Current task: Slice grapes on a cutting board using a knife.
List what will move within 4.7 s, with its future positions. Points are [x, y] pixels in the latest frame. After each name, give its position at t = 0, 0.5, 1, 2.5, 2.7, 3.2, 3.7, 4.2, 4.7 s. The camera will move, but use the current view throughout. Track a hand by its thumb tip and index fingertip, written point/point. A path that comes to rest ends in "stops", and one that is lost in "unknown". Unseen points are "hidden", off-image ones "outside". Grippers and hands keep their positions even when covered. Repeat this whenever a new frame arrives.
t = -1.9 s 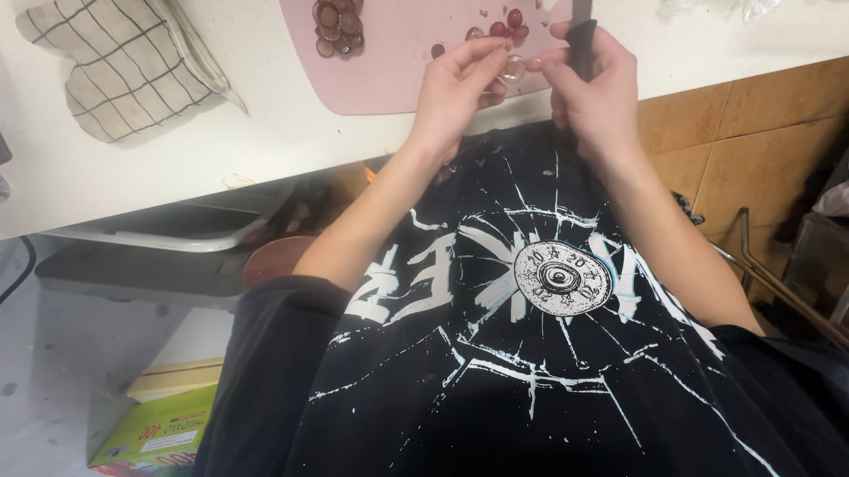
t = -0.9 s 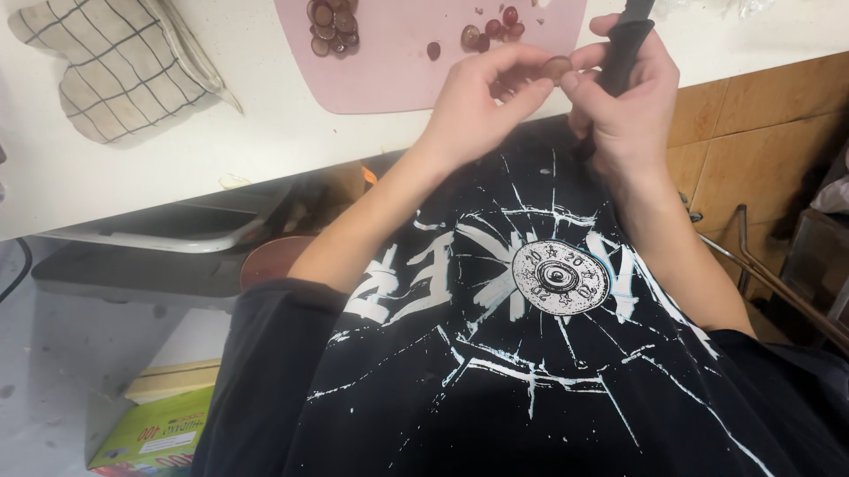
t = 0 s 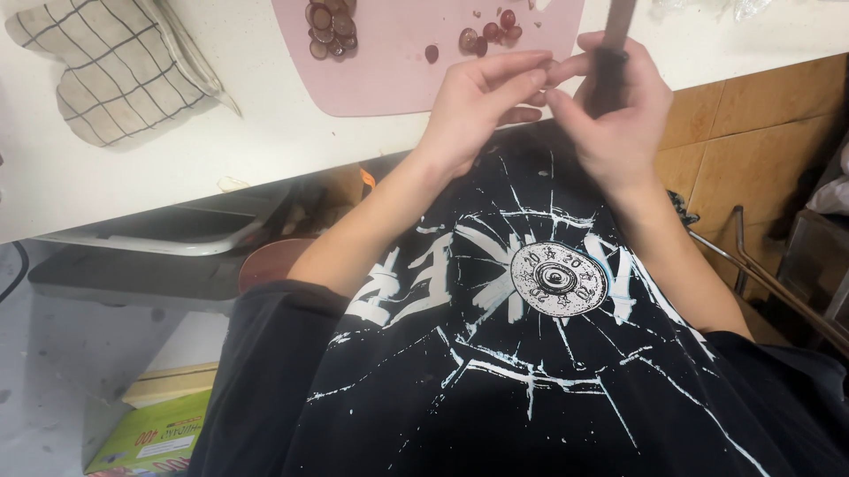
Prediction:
black-handled knife: [614, 40] [616, 35] [614, 27] [591, 45] [592, 45] [589, 33] [605, 23] [578, 134] [572, 154]
red-rimmed grape slice: [547, 76] [542, 74] [551, 73] [542, 78] [542, 78] [540, 75] [493, 57] [477, 50] [474, 55]
left hand: [535, 78]/[548, 58] [531, 74]/[541, 52] [538, 81]/[546, 53] [535, 90]/[538, 62] [534, 91]/[537, 63] [535, 86]/[535, 62] [476, 65]/[477, 40] [459, 76]/[447, 46] [456, 81]/[445, 56]
right hand: [547, 92]/[585, 48] [558, 83]/[587, 44] [557, 78]/[580, 36] [553, 88]/[576, 48] [550, 89]/[576, 50] [557, 81]/[573, 41] [540, 73]/[571, 24] [575, 189]/[565, 155] [573, 204]/[560, 173]

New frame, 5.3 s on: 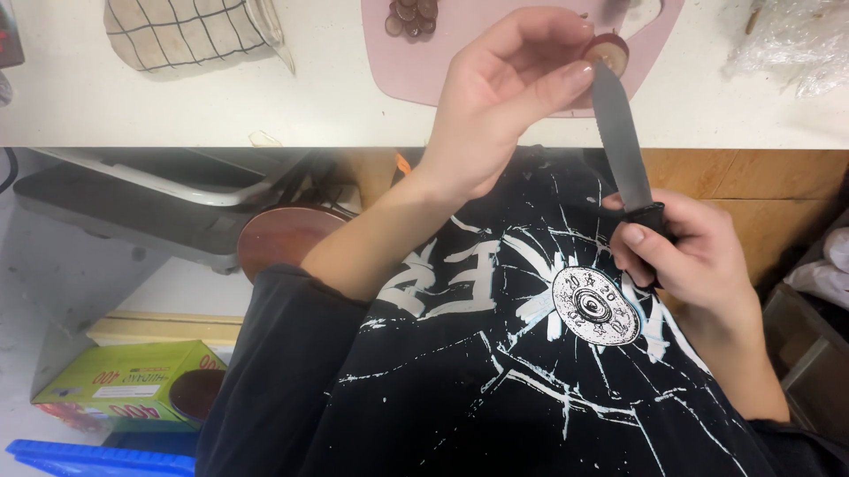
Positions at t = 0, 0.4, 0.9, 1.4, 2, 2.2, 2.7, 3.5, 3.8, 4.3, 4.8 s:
black-handled knife: [630, 179] [633, 183] [685, 112] [624, 146] [727, 122] [734, 129] [710, 133] [701, 129] [709, 122] [696, 109] [571, 51]
red-rimmed grape slice: [606, 57] [604, 63] [601, 64] [584, 60] [645, 148] [647, 144] [637, 136] [633, 140] [632, 136] [621, 133] [524, 89]
left hand: [573, 79]/[574, 50] [576, 83]/[581, 55] [572, 78]/[577, 55] [554, 68]/[564, 46] [615, 150]/[615, 141] [621, 151]/[628, 129] [618, 147]/[624, 128] [610, 155]/[614, 141] [600, 155]/[599, 146] [545, 115]/[519, 114] [443, 121]/[432, 117]
right hand: [631, 229]/[615, 202] [647, 232]/[615, 218] [674, 168]/[655, 147] [628, 175]/[639, 150] [654, 167]/[655, 153] [649, 158]/[658, 146] [635, 142]/[659, 147] [635, 148]/[657, 150] [636, 137]/[660, 146] [632, 136]/[637, 143] [538, 89]/[542, 88]

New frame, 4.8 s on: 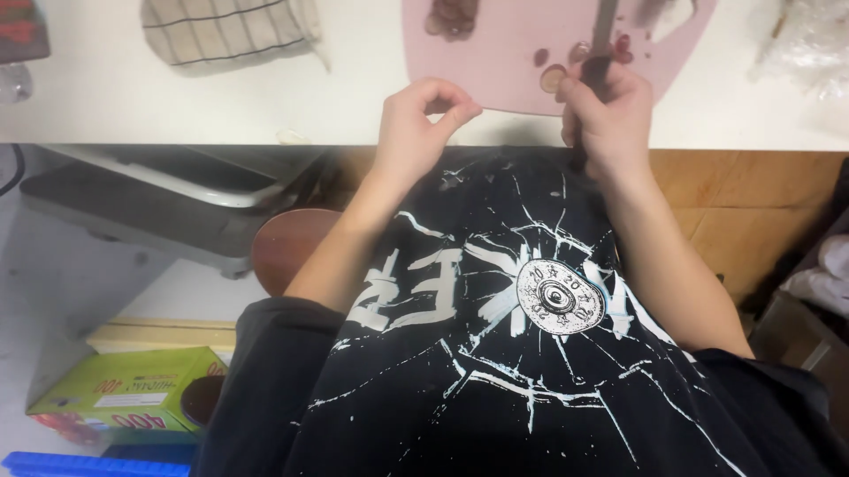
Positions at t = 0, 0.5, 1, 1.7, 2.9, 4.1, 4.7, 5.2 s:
black-handled knife: [601, 42] [520, 5] [642, 70] [569, 94] [617, 106] [566, 99] [581, 96] [556, 111]
small red grape end piece: [541, 57] [503, 46] [471, 38] hidden hidden hidden hidden hidden
left hand: [475, 108]/[463, 106] [430, 111]/[425, 106] [470, 84]/[476, 43] [481, 58]/[478, 32] outside [545, 48]/[552, 23] [537, 40]/[537, 10] [531, 41]/[534, 20]
right hand: [567, 79]/[570, 79] [497, 25]/[498, 22] [607, 90]/[601, 96] [568, 122]/[562, 144] [607, 133]/[587, 142] [572, 124]/[551, 127] [592, 120]/[563, 120] [569, 134]/[557, 129]

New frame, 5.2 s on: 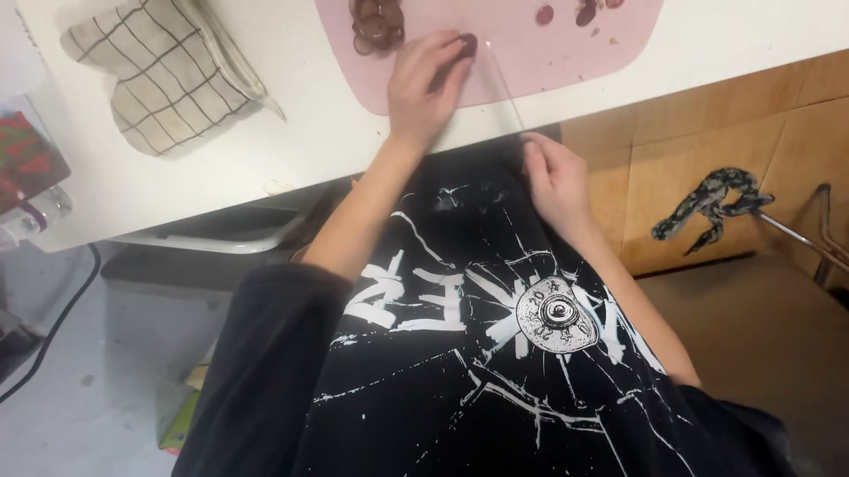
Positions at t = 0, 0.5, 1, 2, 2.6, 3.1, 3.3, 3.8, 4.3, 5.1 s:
black-handled knife: [515, 117] [503, 106] [502, 101] [509, 107] [491, 90] [524, 116] [504, 108] [493, 105] [487, 92] [511, 118]
right hand: [531, 141]/[523, 132] [516, 131]/[508, 127] [515, 129]/[503, 128] [526, 136]/[513, 140] [503, 110]/[499, 118] [536, 143]/[528, 149] [517, 134]/[509, 140] [504, 128]/[501, 134] [498, 112]/[495, 122] [526, 148]/[514, 156]

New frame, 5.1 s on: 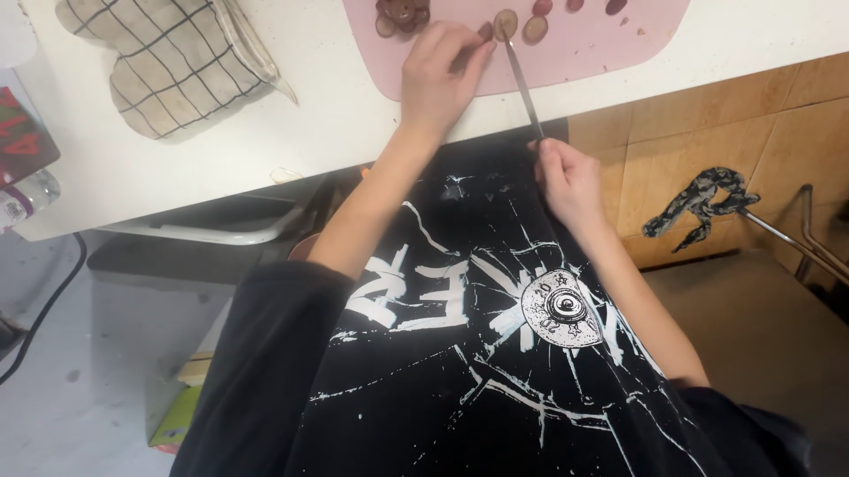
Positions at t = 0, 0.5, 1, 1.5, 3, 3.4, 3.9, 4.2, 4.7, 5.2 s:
black-handled knife: [531, 111] [512, 96] [508, 94] [506, 90] [565, 105] [569, 106] [575, 101] stops
round grape slice: hidden hidden hidden hidden [467, 54] [453, 83] hidden hidden hidden hidden
left hand: [488, 47]/[477, 39] [475, 46]/[459, 11] [472, 42]/[466, 10] [472, 42]/[463, 17] [455, 64]/[458, 32] [441, 86]/[451, 51] [404, 19]/outside [475, 38]/[479, 18] [506, 23]/[502, 24] [509, 26]/[519, 8]
right hand: [545, 142]/[531, 151] [524, 120]/[512, 135] [520, 119]/[511, 126] [516, 110]/[512, 117] [576, 133]/[560, 139] [579, 130]/[561, 138] [586, 131]/[567, 136] stops

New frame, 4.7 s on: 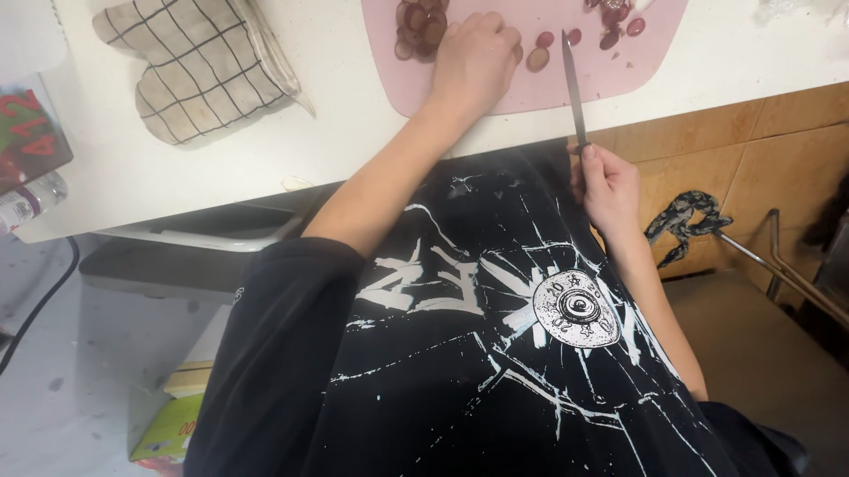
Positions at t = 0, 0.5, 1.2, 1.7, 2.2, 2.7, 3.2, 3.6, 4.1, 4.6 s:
round grape slice: [513, 52] [513, 52] [513, 52] [513, 52] [513, 52] [526, 40] [541, 27] [560, 27] [564, 31] [548, 26]
left hand: [514, 49]/[510, 50] [518, 52]/[527, 36] [539, 63]/[537, 56] [532, 65]/[539, 41] [436, 26]/[433, 13] [512, 51]/[514, 39] [532, 31]/[529, 16] [545, 30]/[556, 10] [539, 28]/[566, 24] [534, 16]/[552, 27]
right hand: [587, 149]/[569, 153] [587, 148]/[568, 152] [583, 153]/[567, 161] [595, 143]/[566, 149] [591, 143]/[566, 149] [594, 144]/[568, 151] [600, 160]/[575, 162] [603, 168]/[576, 168] stops

